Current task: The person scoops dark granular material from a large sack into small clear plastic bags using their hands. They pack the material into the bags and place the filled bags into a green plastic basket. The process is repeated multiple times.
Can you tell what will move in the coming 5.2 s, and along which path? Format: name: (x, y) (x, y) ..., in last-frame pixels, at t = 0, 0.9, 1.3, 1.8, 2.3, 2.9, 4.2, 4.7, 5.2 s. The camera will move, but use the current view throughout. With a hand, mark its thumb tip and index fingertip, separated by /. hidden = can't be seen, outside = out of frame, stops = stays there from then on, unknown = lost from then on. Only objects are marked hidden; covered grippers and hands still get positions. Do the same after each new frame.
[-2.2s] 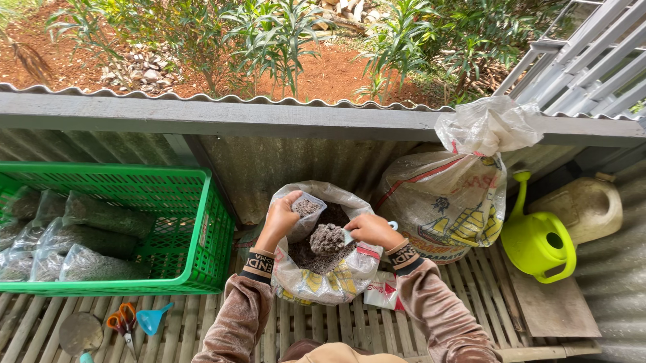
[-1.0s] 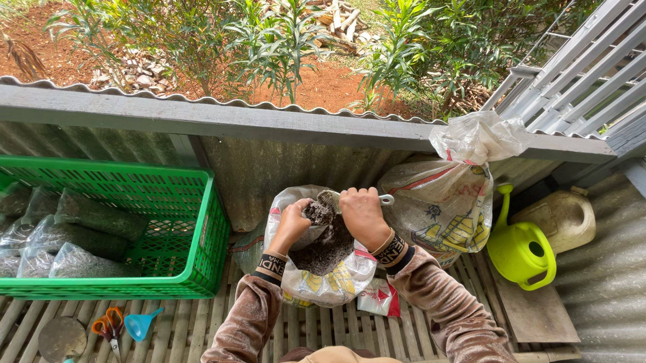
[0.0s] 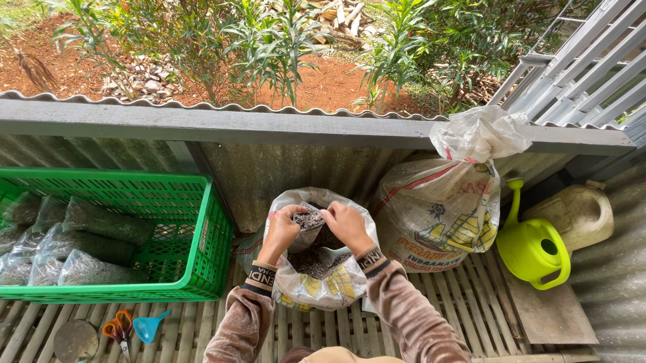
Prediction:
small scoop with pale blue handle: (343, 222) (350, 254) stops
small clear plastic bag: (306, 228) (315, 238) (320, 236) (317, 236) (321, 240) (319, 246) (319, 240) (317, 233) (319, 218)
left hand: (293, 223)/(304, 207) (294, 228)/(293, 224) (306, 223)/(307, 220) (298, 219)/(302, 219) (305, 235)/(309, 230) (303, 240)/(298, 239) (309, 228)/(301, 229) (306, 215)/(301, 205) (310, 196)/(312, 197)
right hand: (326, 214)/(331, 215) (332, 221)/(334, 224) (335, 217)/(339, 222) (335, 224)/(339, 226) (335, 229)/(339, 225) (334, 233)/(341, 229) (331, 224)/(338, 224) (329, 212)/(334, 213) (333, 196)/(331, 199)

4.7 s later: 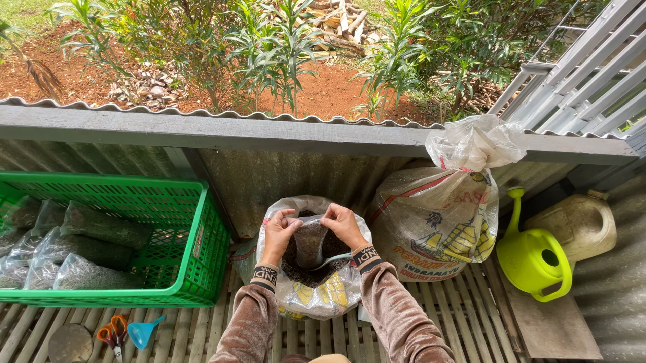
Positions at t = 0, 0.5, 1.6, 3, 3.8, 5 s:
small clear plastic bag: (309, 240) (311, 224) (306, 188) (308, 194) (313, 233) (312, 238)
left hand: (299, 221)/(294, 211) (302, 203)/(305, 203) (273, 164)/(276, 167) (277, 167)/(282, 172) (298, 213)/(304, 209) (299, 224)/(301, 216)
right hand: (321, 219)/(327, 219) (326, 203)/(324, 206) (316, 251)/(317, 237) (310, 241)/(308, 239) (331, 209)/(331, 211) (327, 220)/(322, 214)

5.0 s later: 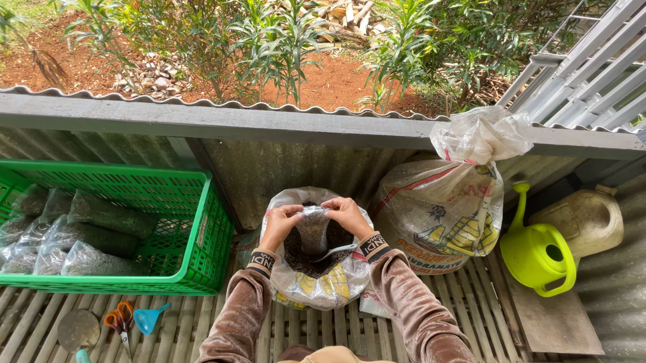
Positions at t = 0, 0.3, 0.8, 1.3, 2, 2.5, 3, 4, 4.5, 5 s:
small clear plastic bag: (313, 230) (309, 237) (314, 220) (290, 187) (119, 184) (80, 214) (103, 230) (111, 243) (106, 245) (109, 262)
left hand: (300, 216)/(302, 209) (295, 224)/(293, 221) (294, 208)/(292, 209) (263, 171)/(261, 177) (41, 166)/(43, 174) (2, 205)/(6, 210) (41, 229)/(46, 231) (37, 241)/(42, 242) (20, 231)/(20, 229) (21, 240)/(28, 243)
right hand: (328, 212)/(323, 206) (322, 219)/(322, 217) (326, 202)/(323, 203) (296, 150)/(293, 151) (80, 135)/(79, 136) (21, 176)/(26, 178) (46, 199)/(48, 200) (64, 218)/(63, 217) (22, 225)/(10, 225) (30, 223)/(23, 224)

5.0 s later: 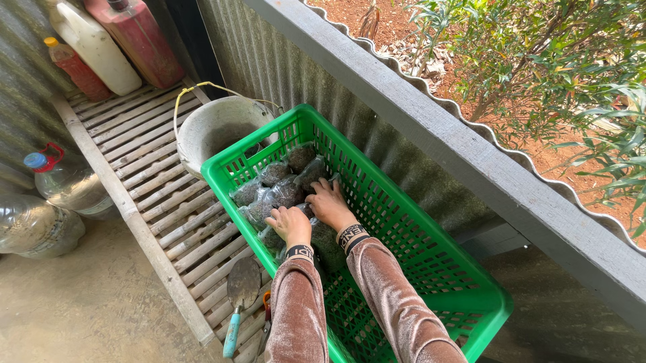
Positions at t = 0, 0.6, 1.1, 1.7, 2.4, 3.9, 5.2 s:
left hand: (295, 214)/(296, 217) (318, 225)/(307, 213) (423, 307)/(412, 277) outside outside outside outside
right hand: (312, 207)/(307, 202) (324, 228)/(325, 205) (434, 328)/(445, 298) outside outside outside outside

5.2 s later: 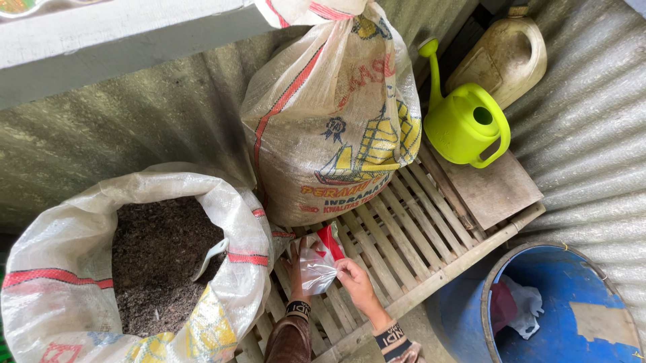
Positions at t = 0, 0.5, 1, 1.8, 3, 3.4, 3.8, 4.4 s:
small clear plastic bag: (318, 270) (352, 257) (288, 264) (135, 306) (6, 346) (28, 295) (3, 294) (115, 265)
red and white packet of plastic bags: (317, 249) (299, 257) stops
left hand: (325, 268)/(317, 241) (315, 240)/(330, 228) (232, 216)/(261, 208) (74, 299)/outside outside outside outside (110, 278)/(100, 272)
right hand: (338, 273)/(336, 271) (365, 232)/(360, 230) (302, 274)/(285, 246) (130, 257)/(148, 265) outside outside outside (124, 249)/(120, 243)

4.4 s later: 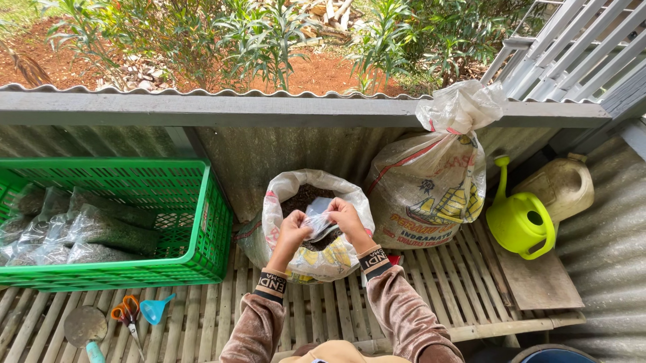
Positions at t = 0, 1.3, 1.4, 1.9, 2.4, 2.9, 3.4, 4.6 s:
small scoop with pale blue handle: (326, 233) (326, 233) (326, 233) (326, 233) (326, 233) (326, 233) (320, 211) (319, 230)
small clear plastic bag: (318, 219) (312, 211) (307, 210) (309, 221) (312, 214) (297, 202) (280, 185) (280, 182)
left hand: (311, 224)/(307, 220) (298, 209)/(296, 198) (305, 210)/(304, 202) (298, 214)/(308, 207) (313, 207)/(317, 192) (281, 202)/(291, 192) (271, 192)/(265, 176) (267, 192)/(267, 174)
right hand: (327, 212)/(327, 209) (312, 216)/(315, 220) (319, 211)/(320, 214) (317, 220)/(318, 208) (319, 230)/(318, 226) (327, 203)/(321, 204) (327, 209)/(327, 208) (318, 230)/(321, 230)

